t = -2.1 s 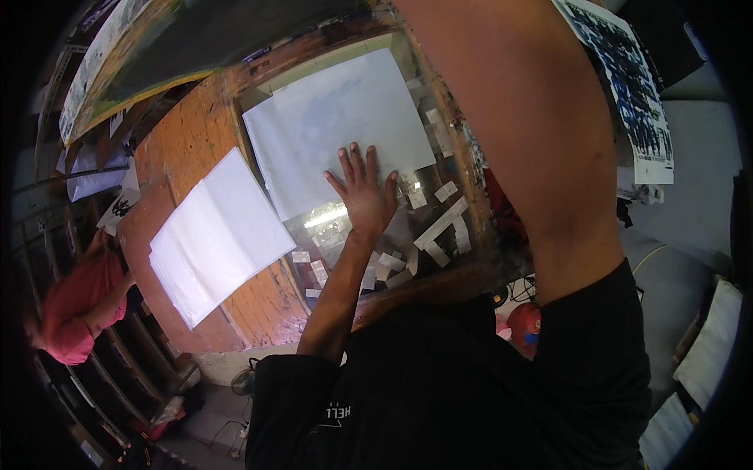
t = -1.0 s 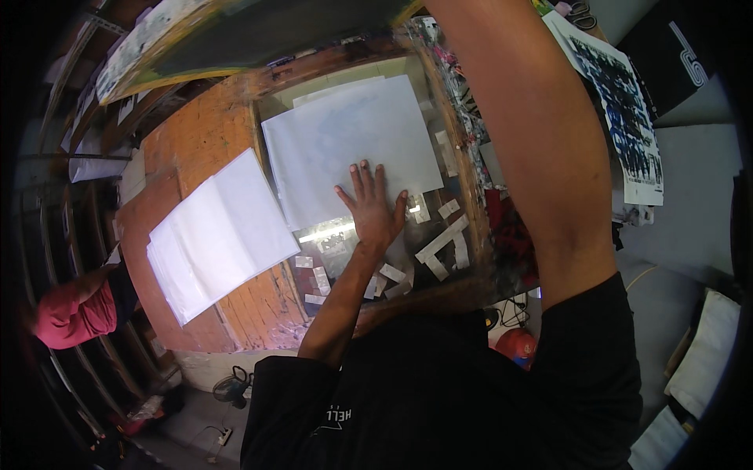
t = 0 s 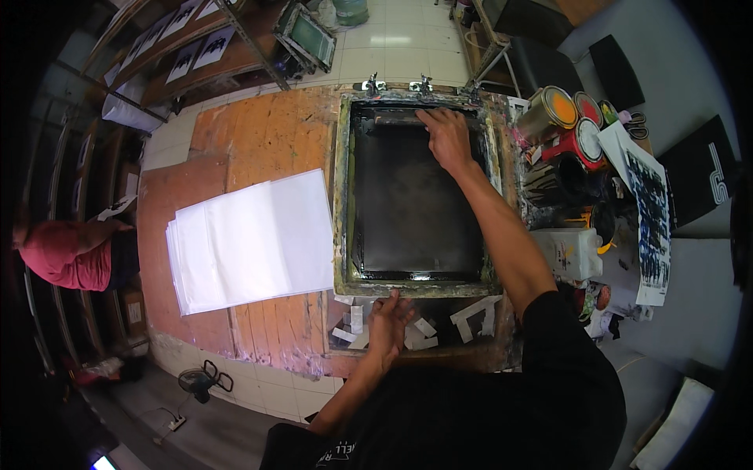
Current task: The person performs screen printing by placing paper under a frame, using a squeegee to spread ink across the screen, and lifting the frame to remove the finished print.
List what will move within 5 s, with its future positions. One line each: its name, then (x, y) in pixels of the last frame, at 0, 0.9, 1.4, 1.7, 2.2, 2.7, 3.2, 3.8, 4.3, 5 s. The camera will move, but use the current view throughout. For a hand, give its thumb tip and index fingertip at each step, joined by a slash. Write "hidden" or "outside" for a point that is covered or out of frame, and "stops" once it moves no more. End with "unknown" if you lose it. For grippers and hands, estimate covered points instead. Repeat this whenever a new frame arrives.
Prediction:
ink-stained screen printing frame: (418, 192) (419, 195) (419, 193) (417, 194) (418, 193) (422, 194) (404, 150) (420, 87) (425, 88) (435, 95)
wooden squeegee: (418, 120) (420, 250) (420, 249) (417, 196) (418, 127) (426, 255) (516, 103) (510, 33) outside hidden
white paper sheet: hidden hidden hidden hidden hidden hidden (420, 208) (350, 191) (136, 115) (136, 115)
left hand: (394, 291)/(392, 294) (391, 284)/(393, 277) (392, 284)/(394, 279) (395, 288)/(393, 289) (394, 292)/(387, 295) (392, 302)/(389, 289) (354, 217)/(338, 219) (282, 212)/(284, 219) (257, 249)/(248, 248) (325, 249)/(322, 245)
right hand: (433, 131)/(420, 113) (425, 258)/(412, 222) (422, 254)/(404, 225) (418, 207)/(403, 173) (418, 139)/(403, 106) (453, 258)/(442, 239) (508, 77)/(504, 45) (494, 1)/outside (497, 9)/outside (493, 20)/outside

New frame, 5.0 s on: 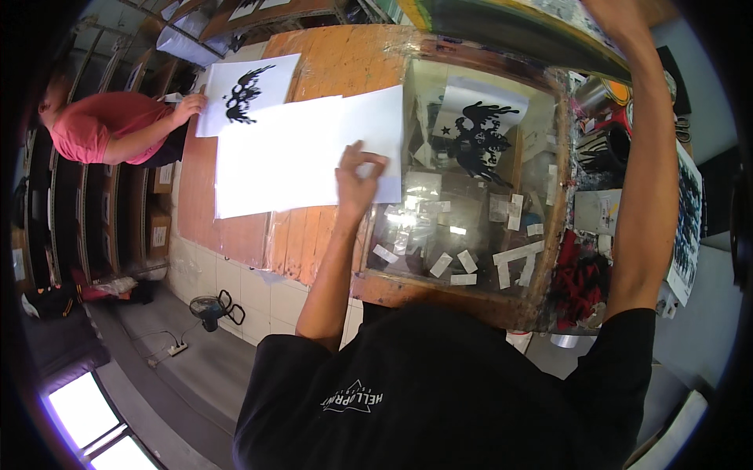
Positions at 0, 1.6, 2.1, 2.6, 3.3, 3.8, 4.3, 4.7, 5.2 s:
ink-stained screen printing frame: (518, 26) hidden (510, 19) (506, 11) (480, 133) stops
wooden squeegee: hidden hidden hidden hidden (495, 109) (488, 104) (476, 185) (474, 187) (482, 120)
white paper sheet: (324, 147) (484, 141) (484, 141) (481, 141) hidden hidden hidden hidden hidden
left hand: (387, 163)/(383, 160) (499, 199)/(496, 175) (500, 199)/(499, 176) (500, 202)/(500, 177) (439, 214)/(444, 217) (447, 221)/(440, 226) (441, 214)/(443, 211) (436, 212)/(441, 209) (437, 223)/(437, 221)

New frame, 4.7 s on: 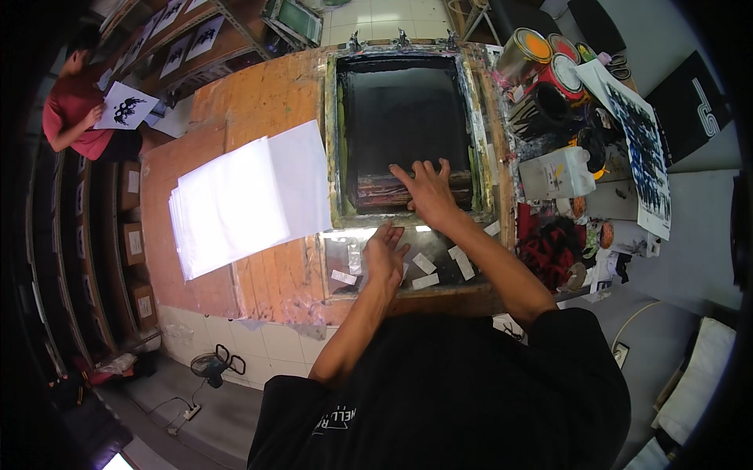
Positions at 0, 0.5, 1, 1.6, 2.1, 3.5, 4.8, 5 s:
ink-stained screen printing frame: (406, 136) (404, 137) (409, 139) (413, 89) (394, 16) (399, 17) (389, 20) (387, 20)
wooden squeegee: (412, 190) (405, 122) (404, 96) (410, 104) hidden hidden hidden hidden
white paper sheet: hidden hidden hidden hidden (418, 132) (117, 113) stops
white paper sheet: (288, 188) (288, 188) (288, 188) (288, 188) (288, 188) (303, 182) (405, 141) (407, 145)
left hand: (382, 224)/(388, 219) (385, 235)/(387, 232) (385, 239)/(382, 238) (358, 185)/(361, 181) (361, 154)/(362, 162) (363, 191)/(359, 188) (446, 184)/(431, 155) (444, 192)/(431, 161)
right hand: (415, 200)/(395, 168) (404, 134)/(387, 101) (403, 105)/(386, 76) (447, 112)/(429, 77) outside outside unknown

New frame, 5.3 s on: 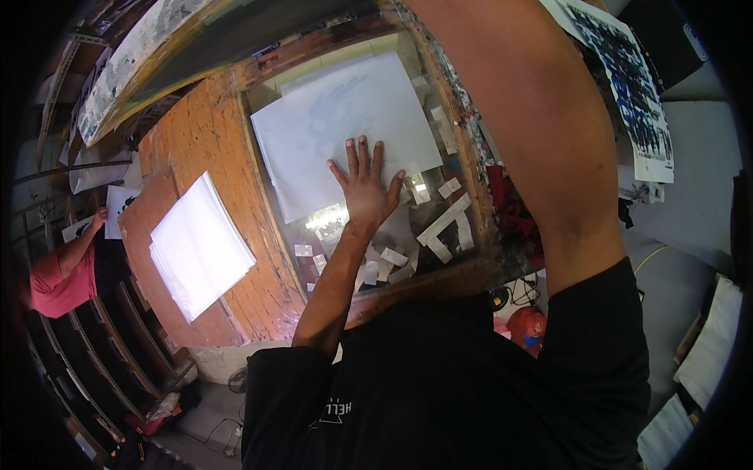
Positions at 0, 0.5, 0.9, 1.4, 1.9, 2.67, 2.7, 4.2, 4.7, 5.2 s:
ink-stained screen printing frame: (224, 39) (220, 40) (222, 39) (244, 23) (339, 124) (339, 122) (340, 122) (344, 125) (309, 113) (212, 39)
wooden squeegee: hidden hidden hidden hidden (332, 87) (365, 200) (364, 200) (323, 73) (331, 180) (294, 67)
right hand: outside outside outside outside (341, 94)/(321, 80) (374, 215)/(349, 191) (372, 215)/(348, 189) (326, 84)/(301, 60) (351, 179)/(318, 161) outside

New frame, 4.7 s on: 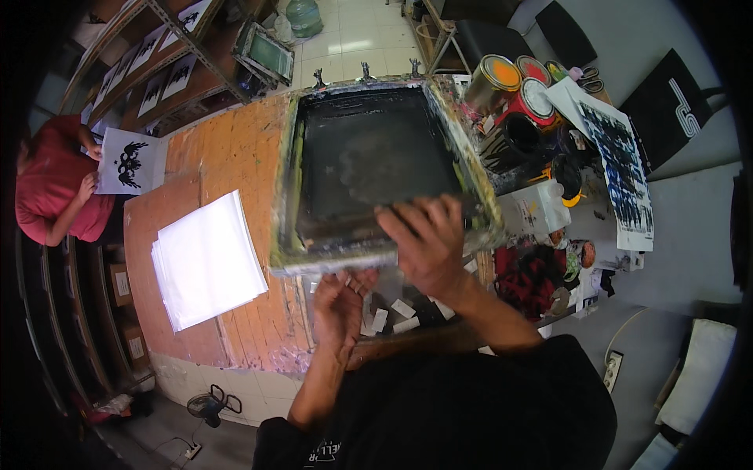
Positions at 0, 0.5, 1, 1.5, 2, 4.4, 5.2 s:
ink-stained screen printing frame: (376, 164) (350, 75) (341, 63) (371, 56) (357, 64) (334, 71) (374, 180)
wooden squeegee: (388, 226) (387, 124) (385, 27) outside outside hidden (382, 156)
white paper sheet: hidden (373, 191) (327, 191) (180, 217) stops
white paper sheet: (209, 260) (209, 260) (209, 260) (209, 260) (212, 264) (379, 191) hidden
left hand: (342, 274)/(345, 269) (324, 212)/(315, 219) (263, 210)/(267, 219) (214, 269)/(199, 270) (291, 269)/(280, 268) (419, 236)/(400, 206) (359, 275)/(367, 273)
right hand: (402, 229)/(384, 207) (385, 4)/outside outside outside outside outside (389, 163)/(373, 147)

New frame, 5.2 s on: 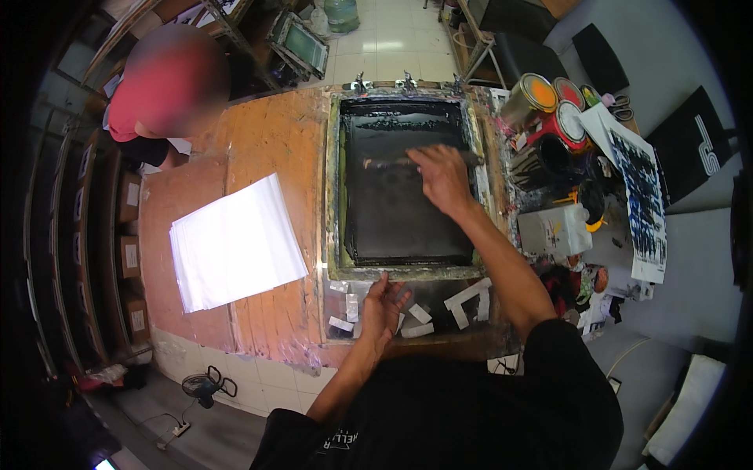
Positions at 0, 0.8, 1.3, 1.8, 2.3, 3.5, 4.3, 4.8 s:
ink-stained screen printing frame: (407, 183) (415, 184) (409, 182) (408, 184) (412, 185) hidden (414, 62) (425, 61)
wooden squeegee: (420, 161) (417, 242) (414, 230) (411, 203) (408, 113) hidden outside outside
white paper sheet: hidden hidden hidden hidden hidden (414, 192) (255, 199) (206, 193)
left hand: (382, 275)/(389, 274) (387, 277)/(393, 277) (381, 271)/(385, 265) (382, 279)/(387, 273) (380, 286)/(387, 282) (361, 208)/(347, 209) (205, 233)/(199, 239) (303, 259)/(298, 261)
right hand: (426, 168)/(413, 150) (422, 253)/(408, 230) (415, 245)/(401, 207) (413, 213)/(396, 183) (406, 127)/(394, 97) unknown

